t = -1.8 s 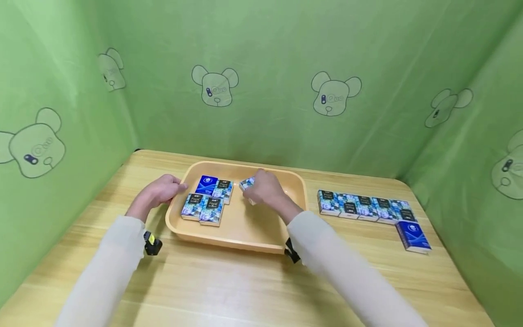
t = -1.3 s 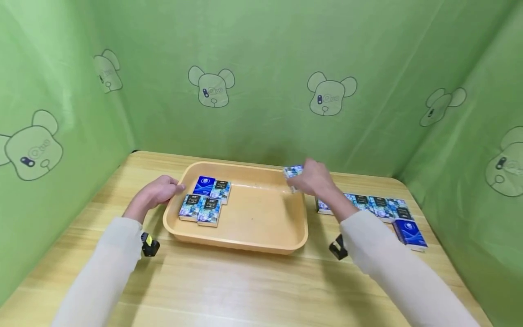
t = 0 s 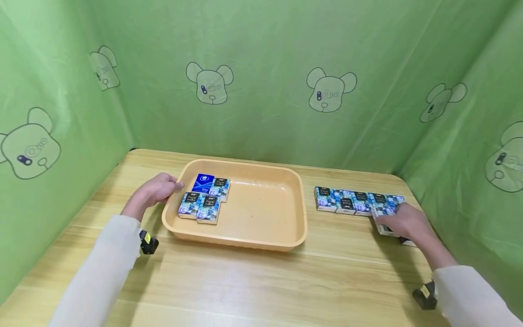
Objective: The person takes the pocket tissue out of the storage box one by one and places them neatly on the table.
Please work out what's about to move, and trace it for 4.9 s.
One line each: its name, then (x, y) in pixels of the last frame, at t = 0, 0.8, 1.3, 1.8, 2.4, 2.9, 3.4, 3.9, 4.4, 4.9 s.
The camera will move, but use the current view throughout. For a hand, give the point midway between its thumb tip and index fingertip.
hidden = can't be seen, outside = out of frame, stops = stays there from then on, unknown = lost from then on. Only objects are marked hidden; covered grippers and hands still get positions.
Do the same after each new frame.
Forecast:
right hand: (399, 218) (401, 224) (404, 220) (383, 202) (306, 175) (255, 181) (221, 194) (215, 203) (218, 208) (217, 208)

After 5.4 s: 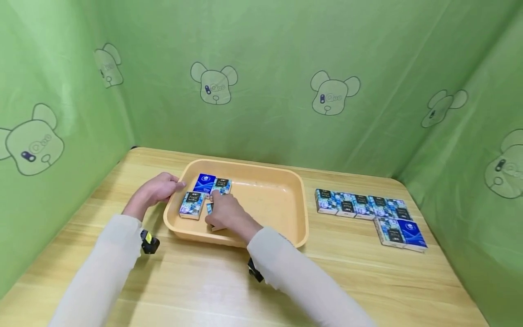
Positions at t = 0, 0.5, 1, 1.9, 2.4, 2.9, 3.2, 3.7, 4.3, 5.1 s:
floral pocket tissue pack: (212, 212) (240, 193) (292, 185) (362, 215) (368, 225) stops
right hand: (226, 206) (251, 191) (300, 180) (365, 208) (376, 217) (377, 219) (377, 220) (378, 214) (341, 192) (260, 189)

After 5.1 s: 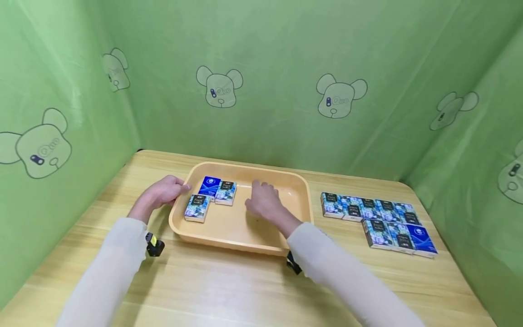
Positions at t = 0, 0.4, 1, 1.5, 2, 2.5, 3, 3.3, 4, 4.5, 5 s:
floral pocket tissue pack: (226, 192) (224, 191) (225, 200) (227, 203) (228, 206) (236, 203) (272, 183) (300, 181) (353, 207) (359, 220) (357, 226)
right hand: (265, 192) (241, 191) (238, 197) (244, 203) (243, 208) (250, 200) (284, 182) (310, 179) (360, 202) (364, 214) (364, 220)

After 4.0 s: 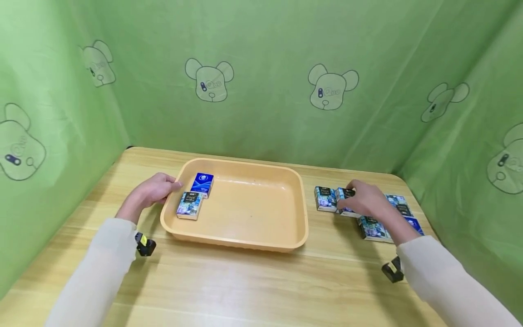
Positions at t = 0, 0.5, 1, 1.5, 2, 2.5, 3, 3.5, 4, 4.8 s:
floral pocket tissue pack: (346, 201) (352, 213) (350, 219) (350, 219) (350, 220) stops
right hand: (353, 195) (358, 207) (357, 213) (356, 214) (355, 214) (355, 211) (330, 185) (260, 185) (210, 194) (204, 206)

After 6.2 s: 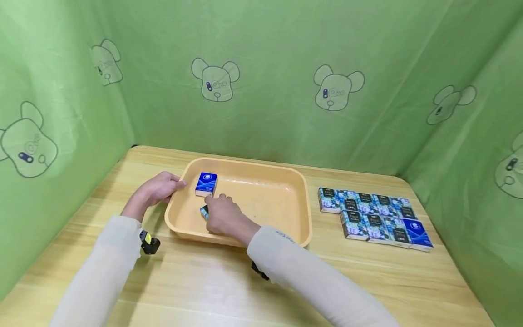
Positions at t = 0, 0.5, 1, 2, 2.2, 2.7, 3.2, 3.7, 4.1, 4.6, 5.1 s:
floral pocket tissue pack: (207, 212) (209, 211) (236, 189) (328, 199) (333, 212) (335, 219) stops
right hand: (222, 212) (222, 205) (248, 186) (333, 188) (337, 200) (342, 211) (341, 212) (340, 213) (339, 213) (341, 205) (305, 179)

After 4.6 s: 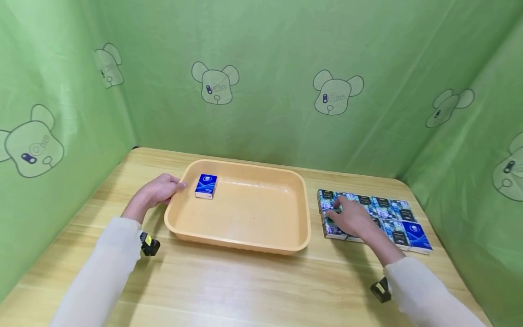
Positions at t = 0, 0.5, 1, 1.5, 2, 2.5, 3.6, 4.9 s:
dark blue pocket tissue pack: (207, 186) (207, 186) (207, 186) (206, 185) (209, 194) (206, 199) (209, 205) hidden
right hand: (341, 207) (304, 181) (246, 186) (225, 187) (227, 197) (217, 196) (225, 205) unknown

